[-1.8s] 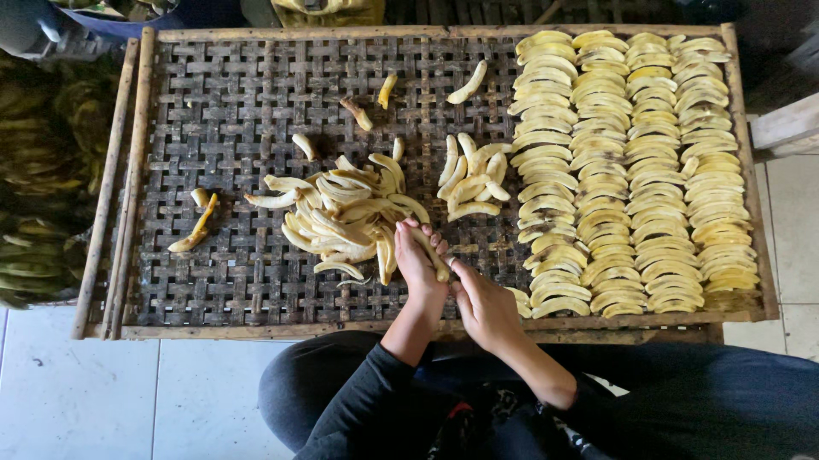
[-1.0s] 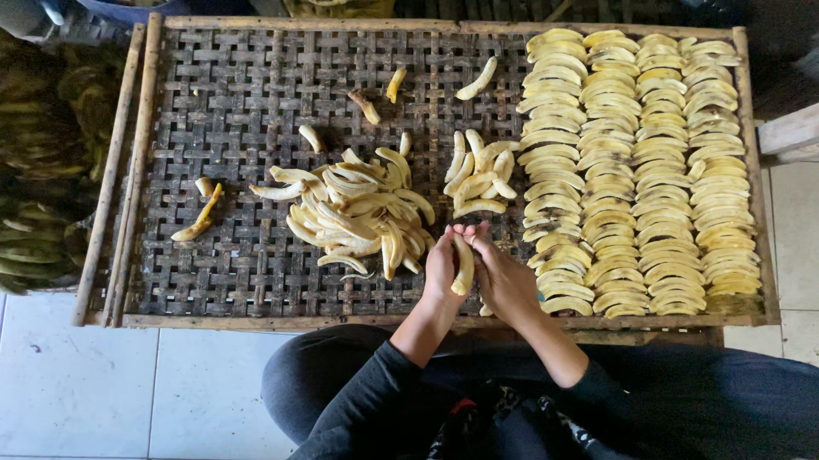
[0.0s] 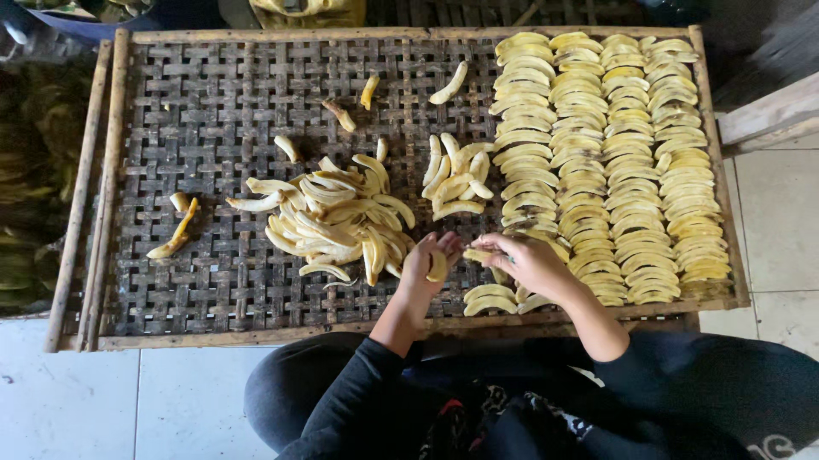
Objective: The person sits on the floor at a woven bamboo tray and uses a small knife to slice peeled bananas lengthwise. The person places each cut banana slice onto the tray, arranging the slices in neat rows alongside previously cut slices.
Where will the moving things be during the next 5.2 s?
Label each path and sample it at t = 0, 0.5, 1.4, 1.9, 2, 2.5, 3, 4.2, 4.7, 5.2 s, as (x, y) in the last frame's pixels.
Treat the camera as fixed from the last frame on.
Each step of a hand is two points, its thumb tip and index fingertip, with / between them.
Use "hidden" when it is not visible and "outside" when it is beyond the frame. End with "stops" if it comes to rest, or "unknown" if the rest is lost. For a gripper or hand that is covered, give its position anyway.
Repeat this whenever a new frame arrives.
small knife with turquoise handle: (502, 256) (499, 247) (493, 233) (504, 230) (506, 229) (518, 226) (517, 217) hidden hidden (528, 257)
peeled banana: (438, 266) (430, 263) (495, 248) (491, 271) stops
peeled banana: (458, 207) (458, 207) (458, 207) (458, 207) (458, 207) (453, 209) (451, 211) (431, 245) (447, 258) (453, 253)
left hand: (436, 233)/(440, 223) (424, 231)/(422, 221) (504, 303)/(498, 270) (491, 321)/(496, 283) (491, 319)/(496, 282) (516, 326)/(499, 274) (514, 307)/(493, 262) (402, 217)/(414, 218) (426, 223)/(438, 228) (432, 219)/(462, 208)
right hand: (491, 265)/(484, 249) (463, 273)/(471, 269) (481, 249)/(485, 249) (478, 269)/(478, 260) (474, 264)/(474, 259) (453, 206)/(455, 190) (456, 217)/(462, 200) (458, 276)/(455, 250) (459, 259)/(456, 235) (472, 233)/(477, 211)

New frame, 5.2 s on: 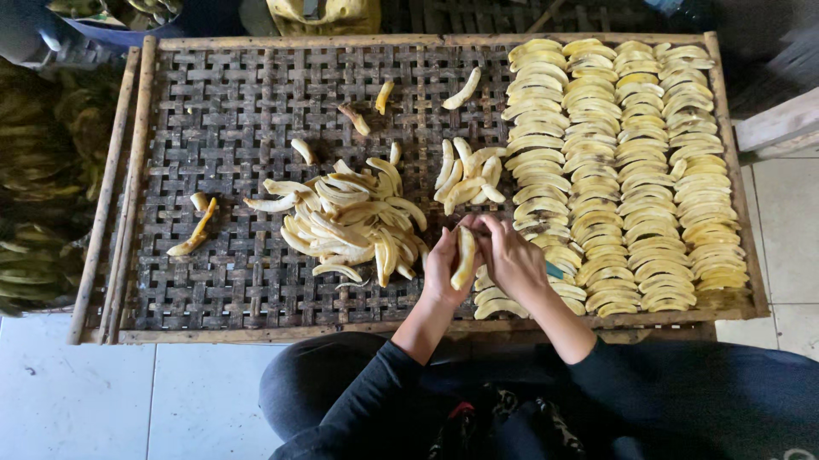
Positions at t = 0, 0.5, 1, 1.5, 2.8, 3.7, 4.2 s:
small knife with turquoise handle: (540, 262) (518, 251) (502, 240) (489, 231) hidden (463, 268) (461, 265)
peeled banana: (465, 257) (459, 249) (445, 261) (476, 241) hidden (499, 245) (499, 245)
peeled banana: (463, 190) (463, 190) (463, 190) (463, 190) (449, 239) (420, 233) (425, 233)
left hand: (444, 223)/(474, 212) (448, 214)/(478, 213) (435, 232)/(434, 226) (459, 230)/(451, 224) (429, 210)/(434, 200) (381, 204)/(401, 207) (391, 203)/(407, 207)
right hand: (483, 238)/(488, 215) (485, 255)/(474, 245) (492, 248)/(493, 247) (470, 251)/(473, 244) (466, 260)/(461, 238) (467, 279)/(460, 252) (459, 273)/(457, 248)

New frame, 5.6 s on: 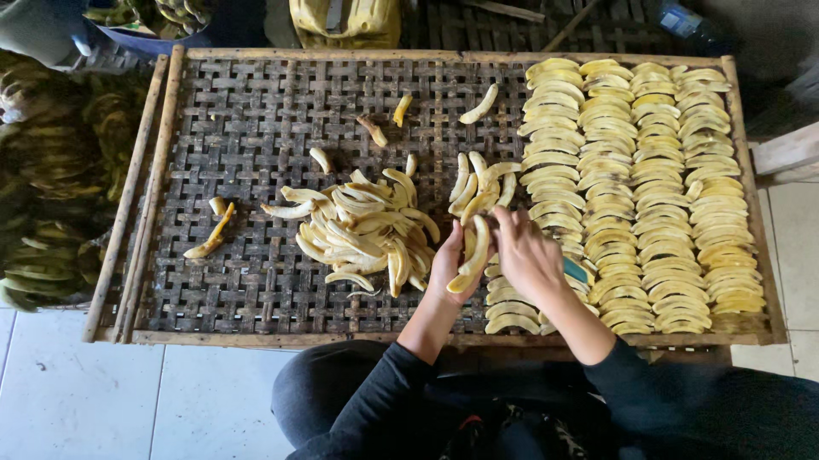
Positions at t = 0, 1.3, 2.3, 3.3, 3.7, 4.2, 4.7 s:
small knife with turquoise handle: (563, 263) hidden hidden (477, 248) (489, 257) (505, 270) (521, 284)
peeled banana: (473, 254) (454, 260) (503, 236) stops
peeled banana: (480, 201) (480, 201) (480, 201) (448, 245) (428, 240) (434, 244) (448, 250)
peeled banana: (507, 190) (507, 190) (508, 190) (485, 191) stops
left hand: (453, 222)/(481, 217) (442, 229)/(445, 222) (445, 232)/(432, 227) (420, 209)/(426, 190) (387, 215)/(410, 206) (397, 215)/(415, 212) (423, 220)/(438, 217)
right hand: (503, 228)/(502, 204) (482, 228)/(486, 225) (485, 219)/(495, 209) (444, 236)/(445, 225) (469, 285)/(462, 254) (465, 278)/(461, 254) (466, 257)/(460, 234)

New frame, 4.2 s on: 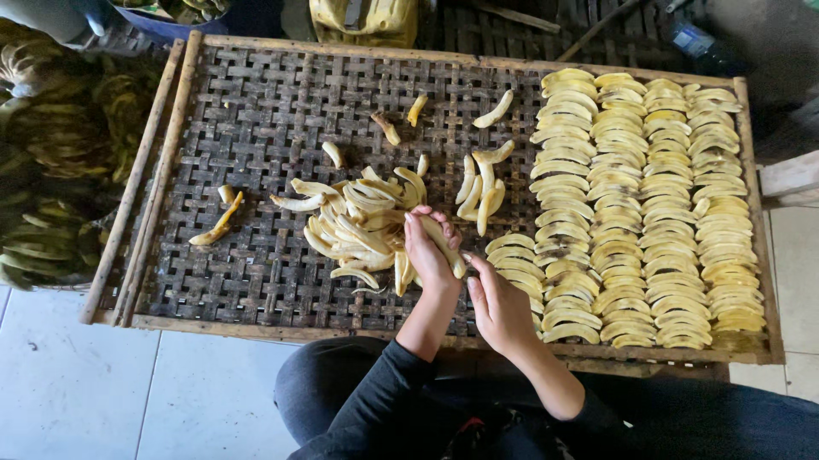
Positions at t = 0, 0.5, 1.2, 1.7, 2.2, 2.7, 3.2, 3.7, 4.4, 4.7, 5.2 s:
small knife with turquoise handle: (512, 275) (528, 290) (559, 251) (499, 206) (510, 224) (502, 213) (492, 216) (477, 227) (543, 232) (532, 214) (536, 266)
peeled banana: (443, 245) (455, 252) (465, 250) (450, 244) (447, 244) (443, 246) (441, 246) (464, 253) (444, 215) (453, 214) (462, 231)
peeled banana: (496, 197) (496, 197) (496, 197) (493, 196) (483, 210) (478, 217) (474, 245) (469, 292) stops
peeled banana: (486, 204) (486, 204) (486, 204) (479, 223) (451, 317) stops
left hand: (406, 215)/(424, 212) (431, 221)/(447, 219) (447, 221)/(474, 210) (431, 216)/(450, 202) (428, 216)/(446, 201) (423, 218)/(437, 203) (425, 214)/(435, 203) (430, 212)/(445, 194) (442, 215)/(441, 206) (449, 217)/(449, 208) (462, 225)/(470, 214)
right hand: (472, 281)/(470, 257) (473, 260)/(469, 237) (493, 212)/(499, 193) (467, 195)/(503, 184) (473, 182)/(490, 201) (474, 201)/(512, 181) (480, 222)/(505, 196) (459, 241)/(474, 246) (504, 211)/(504, 208) (502, 221)/(502, 216) (494, 220)/(491, 222)

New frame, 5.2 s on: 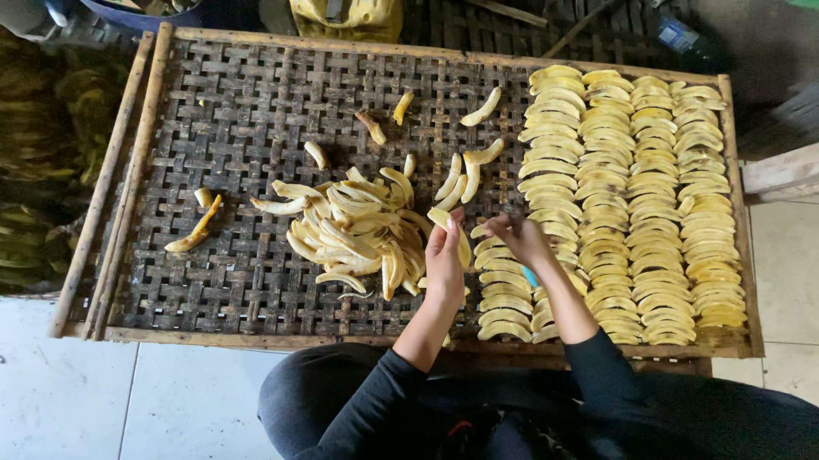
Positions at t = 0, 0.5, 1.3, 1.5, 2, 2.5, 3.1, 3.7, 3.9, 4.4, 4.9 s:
small knife with turquoise handle: (525, 266) (512, 198) (503, 281) (502, 282) (550, 275) (492, 309) (517, 270) (486, 242) (489, 241) (447, 298) (438, 288)
peeled banana: (450, 233) (496, 214) (498, 222) stops
peeled banana: (458, 293) (458, 293) (466, 273) (468, 269) (473, 256) (463, 241) (436, 237) (442, 230) (447, 239) (414, 236) (407, 243)
left hand: (450, 224)/(458, 213) (461, 232)/(451, 222) (428, 226)/(423, 220) (427, 224)/(424, 218) (420, 207)/(412, 202) (436, 216)/(421, 187) (397, 216)/(402, 207) (437, 218)/(421, 198) (436, 215)/(424, 192) (372, 206)/(383, 192) (363, 213)/(374, 199)
right hand: (482, 220)/(479, 222) (481, 208)/(481, 206) (458, 304)/(450, 296) (458, 307)/(448, 300) (480, 265)/(487, 248) (487, 249)/(467, 268) (536, 239)/(541, 227) (464, 249)/(459, 245) (467, 254)/(471, 263) (446, 309)/(450, 267) (447, 301)/(445, 267)

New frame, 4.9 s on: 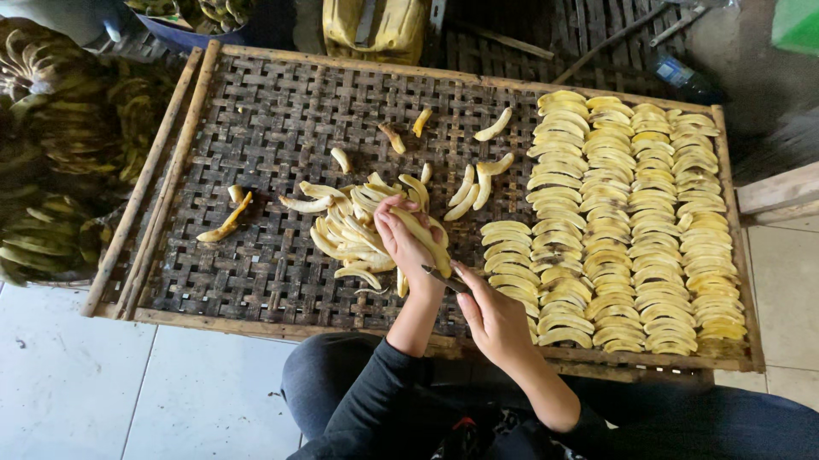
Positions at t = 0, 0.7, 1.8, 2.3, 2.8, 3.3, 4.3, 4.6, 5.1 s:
small knife with turquoise handle: (452, 284) (460, 288) hidden (473, 269) (516, 187) (509, 194) (485, 229) (507, 187) (502, 174)
peeled banana: (426, 238) (441, 251) (459, 262) (457, 266) (447, 263) (448, 269) (467, 248) (508, 206) (507, 203)
left hand: (385, 212)/(396, 200) (408, 217)/(421, 216) (441, 215)/(463, 212) (449, 220)/(482, 214) (438, 224)/(454, 215) (440, 227)/(455, 217) (421, 233)/(423, 226) (413, 233)/(419, 225) (414, 241)/(427, 231)
right hand: (460, 297)/(459, 265) (464, 280)/(460, 250) (482, 240)/(485, 210) (483, 271)/(472, 255) (496, 199)/(496, 191) (488, 201)/(492, 199) (468, 243)/(468, 243) (490, 200)/(488, 193) (482, 182)/(488, 178)

